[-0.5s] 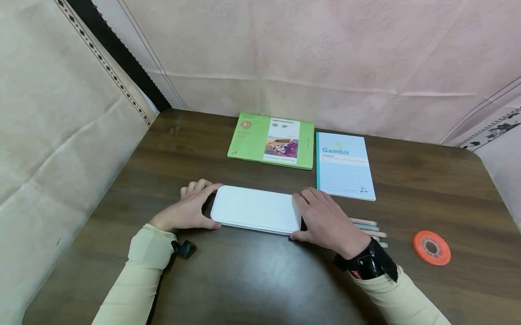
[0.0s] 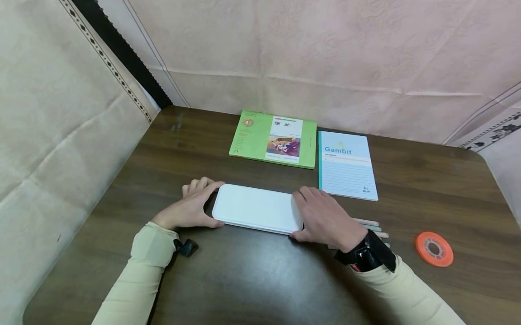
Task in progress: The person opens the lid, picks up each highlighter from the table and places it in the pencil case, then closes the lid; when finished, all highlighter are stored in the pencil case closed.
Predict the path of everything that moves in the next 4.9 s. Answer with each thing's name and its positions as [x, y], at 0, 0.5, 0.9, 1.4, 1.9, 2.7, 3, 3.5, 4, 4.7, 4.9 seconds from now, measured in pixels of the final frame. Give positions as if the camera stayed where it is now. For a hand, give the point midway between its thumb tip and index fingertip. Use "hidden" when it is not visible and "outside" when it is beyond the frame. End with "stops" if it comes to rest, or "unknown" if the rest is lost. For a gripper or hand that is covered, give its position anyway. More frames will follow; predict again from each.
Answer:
white pencil case: [257, 209] [258, 211] [257, 210] [259, 206] [262, 198] stops
pink highlighter: [364, 222] [364, 222] [364, 222] [364, 222] [364, 222] [364, 222] [364, 222] [364, 222] [352, 221] [341, 205] [320, 204]
right hand: [290, 217] [292, 220] [292, 220] [298, 197] [305, 170] [334, 180] [364, 204] [372, 223] [372, 222] [364, 212] [341, 209]

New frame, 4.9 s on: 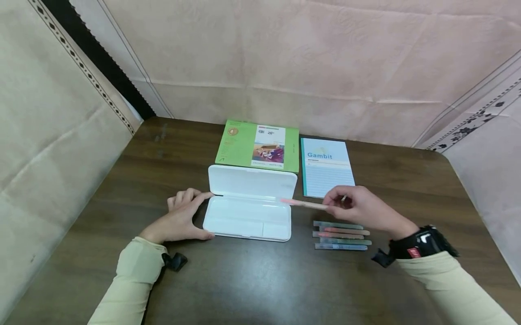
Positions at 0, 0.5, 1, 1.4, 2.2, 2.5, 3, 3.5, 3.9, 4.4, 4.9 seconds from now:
pink highlighter: [306, 204] [264, 207] [262, 205] [257, 216] stops
green highlighter: [339, 225] [339, 225] [339, 225] [339, 225] [339, 225] [339, 225] [339, 225] [337, 221] [337, 215] [336, 214] [321, 208]
right hand: [325, 210] [281, 211] [276, 208] [282, 206] [345, 209] [364, 222] [358, 226] [355, 222] [355, 222] [358, 220] [345, 210]

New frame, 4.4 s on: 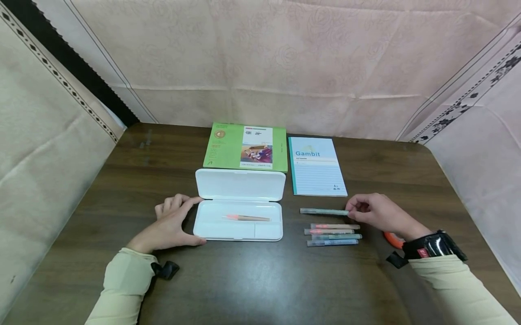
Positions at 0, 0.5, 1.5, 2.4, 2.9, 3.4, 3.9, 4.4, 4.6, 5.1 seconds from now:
green highlighter: [326, 211] [310, 206] [254, 206] [248, 207] stops
pink highlighter: [335, 226] [335, 226] [335, 226] [335, 226] [335, 226] [335, 226] [335, 226] [333, 224] [333, 222] [332, 214]
right hand: [348, 215] [335, 206] [273, 207] [276, 202] [301, 200] [346, 211] [355, 224] [354, 225] [353, 225] [355, 219]

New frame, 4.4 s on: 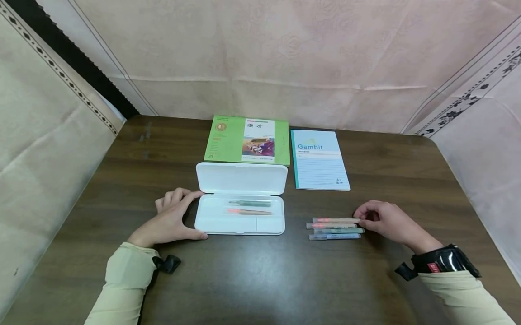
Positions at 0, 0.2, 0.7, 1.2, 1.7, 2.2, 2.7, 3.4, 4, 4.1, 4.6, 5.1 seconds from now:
pink highlighter: [337, 220] [337, 219] [337, 210] [303, 201] [260, 207] [250, 206] stops
pink highlighter: [331, 226] [331, 226] [331, 226] [331, 226] [331, 226] [331, 226] [331, 226] [331, 226] [331, 226] [329, 224] [328, 216] [326, 214]
right hand: [357, 221] [356, 220] [358, 214] [322, 206] [279, 208] [269, 205] [273, 202] [333, 206] [349, 223] [348, 223] stops

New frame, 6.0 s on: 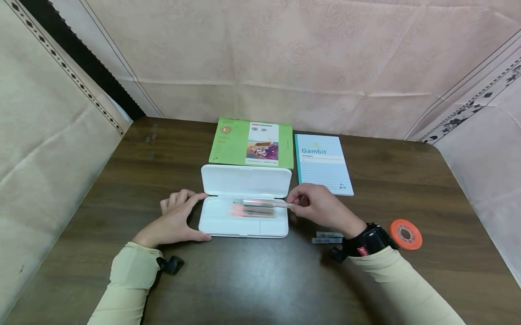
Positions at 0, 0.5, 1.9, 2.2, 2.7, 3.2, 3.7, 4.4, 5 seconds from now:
pink highlighter: [266, 203] [255, 207] [248, 211] stops
green highlighter: [331, 235] [331, 235] [331, 235] [331, 235] [331, 235] [341, 234] [342, 232] [317, 215] [251, 219]
right hand: [288, 207] [273, 208] [334, 211] [357, 218] [363, 234] [360, 234] [361, 234] [338, 216] [270, 218]

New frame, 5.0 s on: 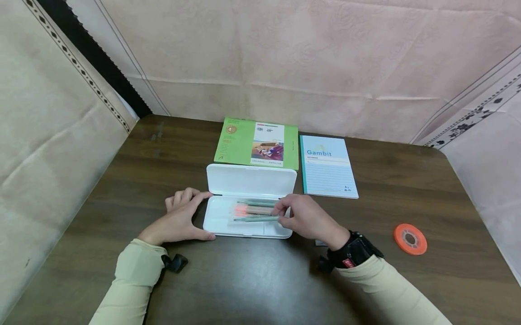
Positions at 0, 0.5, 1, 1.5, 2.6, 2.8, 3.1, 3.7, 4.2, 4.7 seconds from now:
green highlighter: [256, 218] [241, 220] [237, 222] stops
blue highlighter: [322, 243] [322, 243] [322, 243] [322, 243] [322, 243] [341, 241] [341, 238] [334, 228] [295, 217] [261, 213]
right hand: [275, 218] [258, 220] [254, 216] [275, 209] [356, 240] [354, 242] [354, 242] [347, 232] [309, 221] [274, 217]

